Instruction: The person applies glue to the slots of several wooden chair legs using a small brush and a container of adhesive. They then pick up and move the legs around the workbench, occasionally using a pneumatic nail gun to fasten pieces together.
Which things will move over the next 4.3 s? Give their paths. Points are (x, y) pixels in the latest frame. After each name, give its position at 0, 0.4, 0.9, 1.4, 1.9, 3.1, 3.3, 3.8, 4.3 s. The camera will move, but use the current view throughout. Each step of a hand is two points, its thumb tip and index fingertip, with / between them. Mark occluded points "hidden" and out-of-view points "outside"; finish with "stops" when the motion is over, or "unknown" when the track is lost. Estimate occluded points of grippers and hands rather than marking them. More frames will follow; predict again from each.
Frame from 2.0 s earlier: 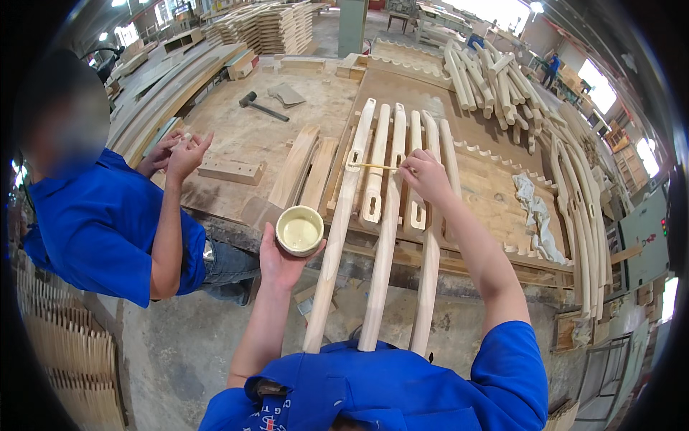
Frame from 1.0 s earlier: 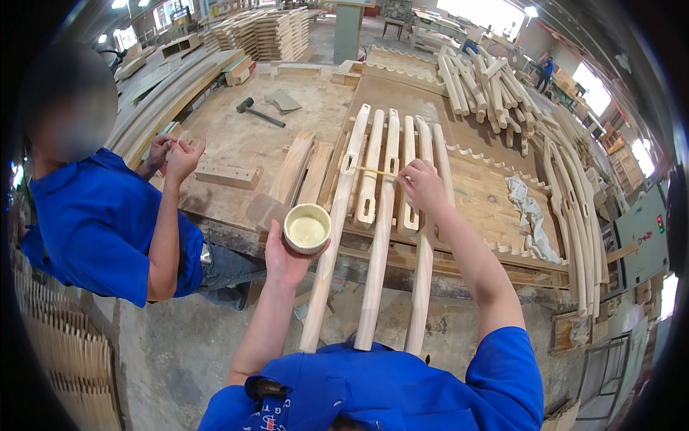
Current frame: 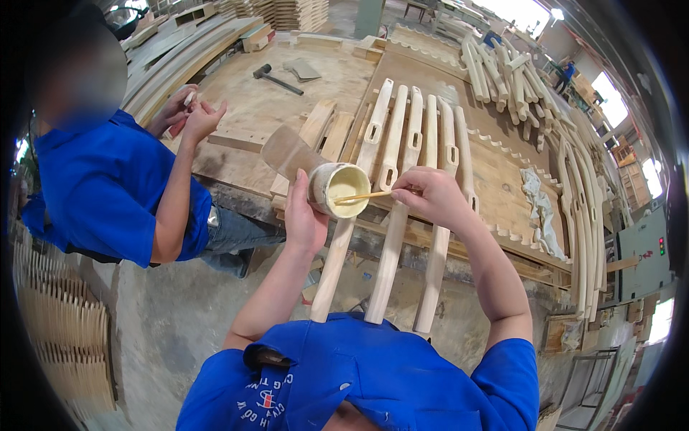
glue cup with flap: (341, 190) (340, 189) (350, 193) (335, 188) (311, 194) (307, 195) (309, 195) (305, 196) (304, 191)
thin wooden glue brush: (365, 196) (378, 193) (383, 192) (417, 181) (414, 177) (414, 191) (410, 191) (412, 196) (416, 189)
left hand: (298, 172)/(319, 163) (300, 174)/(329, 168) (312, 175)/(341, 171) (302, 176)/(329, 171) (280, 183)/(308, 175) (276, 186)/(305, 179) (279, 185)/(308, 179) (276, 186)/(303, 180) (275, 182)/(302, 176)
right hand: (400, 193)/(401, 190) (411, 199)/(413, 197) (415, 205)/(417, 206) (445, 192)/(444, 191) (437, 186)/(440, 187) (441, 205)/(443, 207) (434, 203)/(435, 203) (440, 212)/(442, 210) (440, 212)/(441, 209)

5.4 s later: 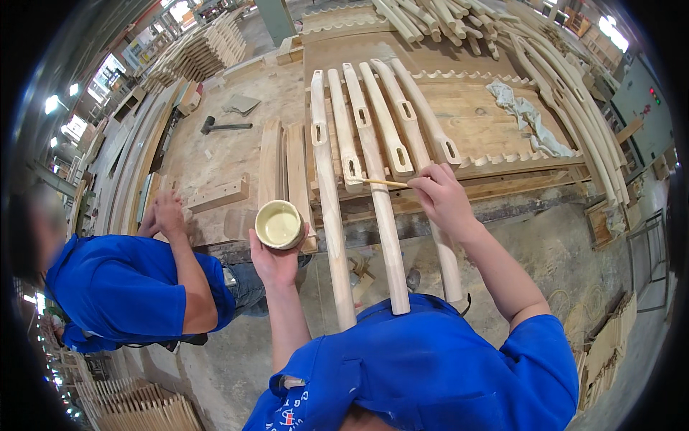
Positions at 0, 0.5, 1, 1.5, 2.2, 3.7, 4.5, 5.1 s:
glue cup with flap: (279, 224) (291, 217) (317, 216) (324, 204) (338, 187) (314, 215) stops
thin wooden glue brush: (383, 182) (376, 172) (354, 203) (367, 194) (391, 113) (386, 108) (386, 107) (380, 116)
left hand: (251, 230)/(268, 210) (260, 222)/(280, 203) (270, 214)/(293, 197) (282, 203)/(307, 187) (299, 186)/(327, 171) (274, 212)/(301, 195) stops
right hand: (420, 190)/(416, 185) (414, 183)/(411, 178) (402, 188)/(404, 190) (404, 184)/(402, 180) (422, 113)/(421, 111) (413, 104)/(415, 106) (413, 106)/(414, 105) (406, 110)/(407, 109)

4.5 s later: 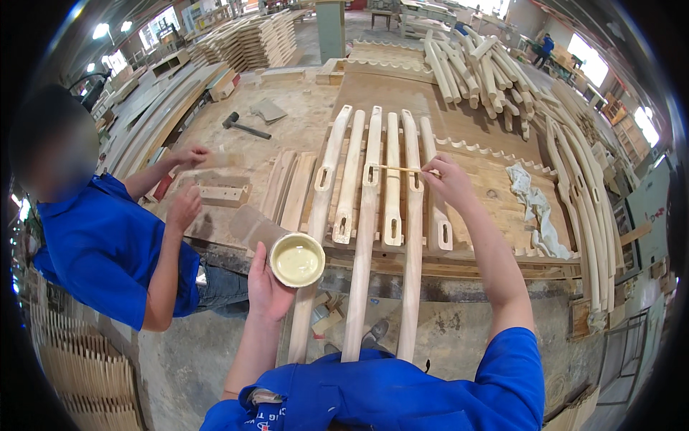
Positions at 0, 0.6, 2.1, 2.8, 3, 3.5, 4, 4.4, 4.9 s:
glue cup with flap: (297, 260) (298, 259) (312, 263) (328, 281) (342, 279) (368, 272) (332, 280) (329, 282) (324, 284)
thin wooden glue brush: (399, 168) (390, 175) (400, 185) (367, 278) (383, 275) (419, 255) (414, 217) (412, 229) (416, 232)
left hand: (259, 245)/(292, 236) (260, 245)/(292, 236) (271, 245)/(307, 238) (282, 264)/(314, 254) (298, 264)/(329, 255) (328, 260)/(359, 251) (296, 273)/(327, 259) unknown
right hand: (426, 174)/(427, 173) (418, 177)/(419, 175) (432, 190)/(431, 187) (408, 281)/(414, 277) (423, 284)/(425, 279) (450, 267)/(448, 266) (444, 221)/(445, 219) (443, 227)/(445, 225) (449, 230)/(451, 227)

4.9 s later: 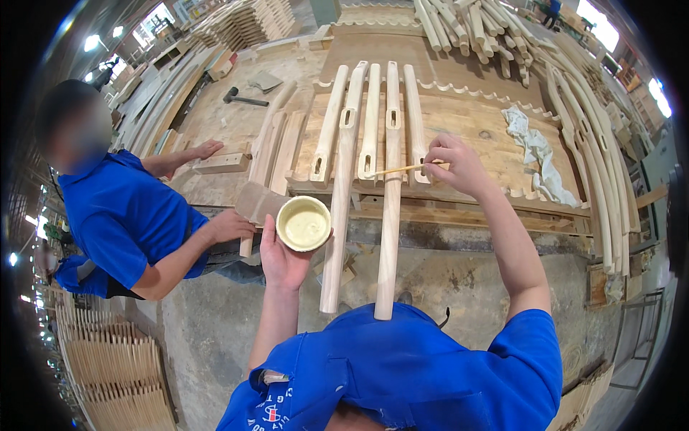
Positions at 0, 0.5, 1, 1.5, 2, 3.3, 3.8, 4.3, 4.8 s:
glue cup with flap: (304, 223) (301, 224) (302, 223) hidden hidden (364, 210) (384, 193) (377, 218) (366, 235)
thin wooden glue brush: (396, 169) (398, 154) (396, 153) (395, 156) (393, 156) (404, 192) (421, 178) (411, 113) (411, 113)
right hand: (430, 166)/(433, 163) (430, 158)/(434, 156) (428, 157)/(431, 155) (428, 160)/(430, 157) (423, 162)/(425, 160) (444, 189)/(443, 185) (453, 181)/(453, 185) (436, 111)/(439, 113) (435, 106)/(437, 105)

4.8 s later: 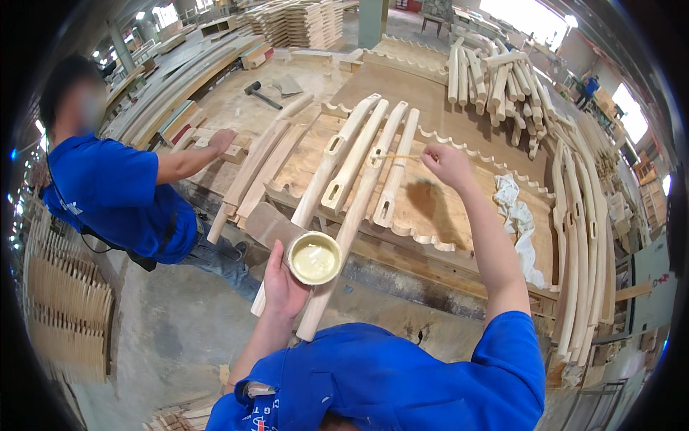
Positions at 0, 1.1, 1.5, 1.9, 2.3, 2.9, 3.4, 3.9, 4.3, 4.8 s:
glue cup with flap: (314, 258) (317, 254) (319, 253) (318, 254) (317, 254) (315, 255) (315, 256) (319, 254) (324, 249) (336, 245)
thin wooden glue brush: (399, 156) (403, 154) (401, 164) (396, 170) (400, 154) (401, 154) (396, 160) (402, 170) (369, 238) (377, 250)
right hand: (424, 155)/(427, 155) (430, 160)/(432, 163) (427, 170)/(429, 171) (422, 175)/(424, 174) (424, 161)/(426, 162) (425, 164)/(428, 162) (419, 166)/(422, 167) (427, 179)/(429, 178) (412, 231)/(414, 227) (409, 257)/(415, 253)

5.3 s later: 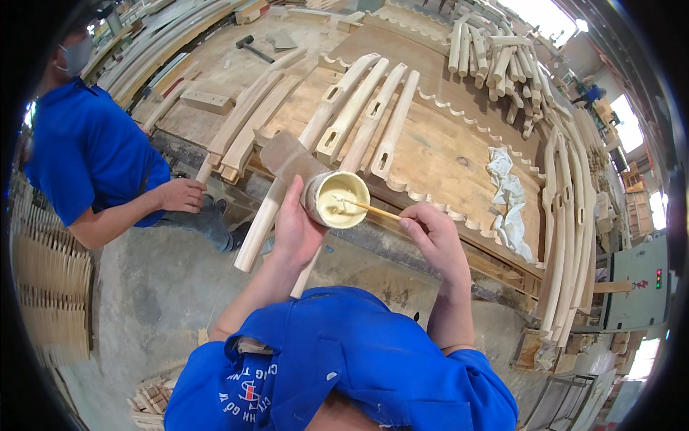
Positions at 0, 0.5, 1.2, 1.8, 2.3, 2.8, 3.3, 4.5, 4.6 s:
glue cup with flap: (337, 199) (318, 197) (314, 200) (313, 202) (311, 204) (313, 204) (313, 204) (308, 206) (308, 206)
thin wooden glue brush: (375, 210) (406, 166) (402, 165) (408, 160) (407, 172) (403, 179) stops
left hand: (296, 176)/(328, 173) (276, 181)/(308, 174) (272, 185)/(303, 175) stops
right hand: (405, 222)/(405, 218) (436, 175)/(436, 177) (431, 173)/(434, 173) (434, 171)/(435, 172) (435, 182)/(437, 184) (430, 192)/(433, 192) (429, 190)/(433, 189) (428, 198)/(429, 195) (428, 199)/(429, 195)

